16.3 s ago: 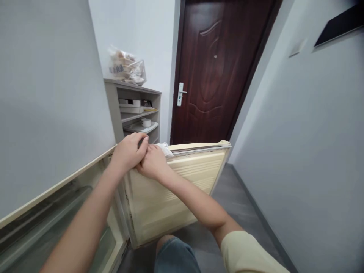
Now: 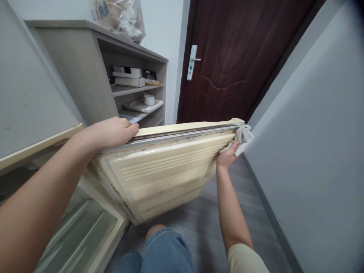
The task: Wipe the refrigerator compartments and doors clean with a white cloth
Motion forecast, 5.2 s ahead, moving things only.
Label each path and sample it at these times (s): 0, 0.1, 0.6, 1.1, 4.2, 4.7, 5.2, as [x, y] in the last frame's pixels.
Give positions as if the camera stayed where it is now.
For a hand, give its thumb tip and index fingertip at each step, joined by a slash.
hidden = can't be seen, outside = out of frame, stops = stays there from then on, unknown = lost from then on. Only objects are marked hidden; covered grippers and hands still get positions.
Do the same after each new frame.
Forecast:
white cloth: [242, 138] [238, 143] [209, 186] [221, 178] hidden hidden hidden
cream lower refrigerator door: [171, 171] [170, 169] [168, 167] [170, 169] [185, 161] [182, 164] [181, 164]
right hand: [237, 141]/[240, 135] [235, 147]/[236, 141] [207, 185]/[204, 184] [224, 175]/[221, 175] [186, 203]/[183, 205] unknown

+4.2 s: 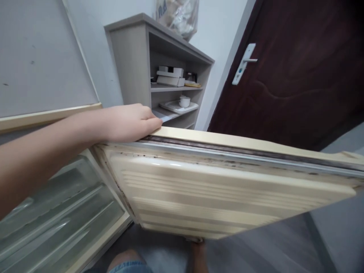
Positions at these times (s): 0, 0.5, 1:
left hand: [162, 123]/[147, 136] [162, 122]/[144, 136] [158, 116]/[149, 136]

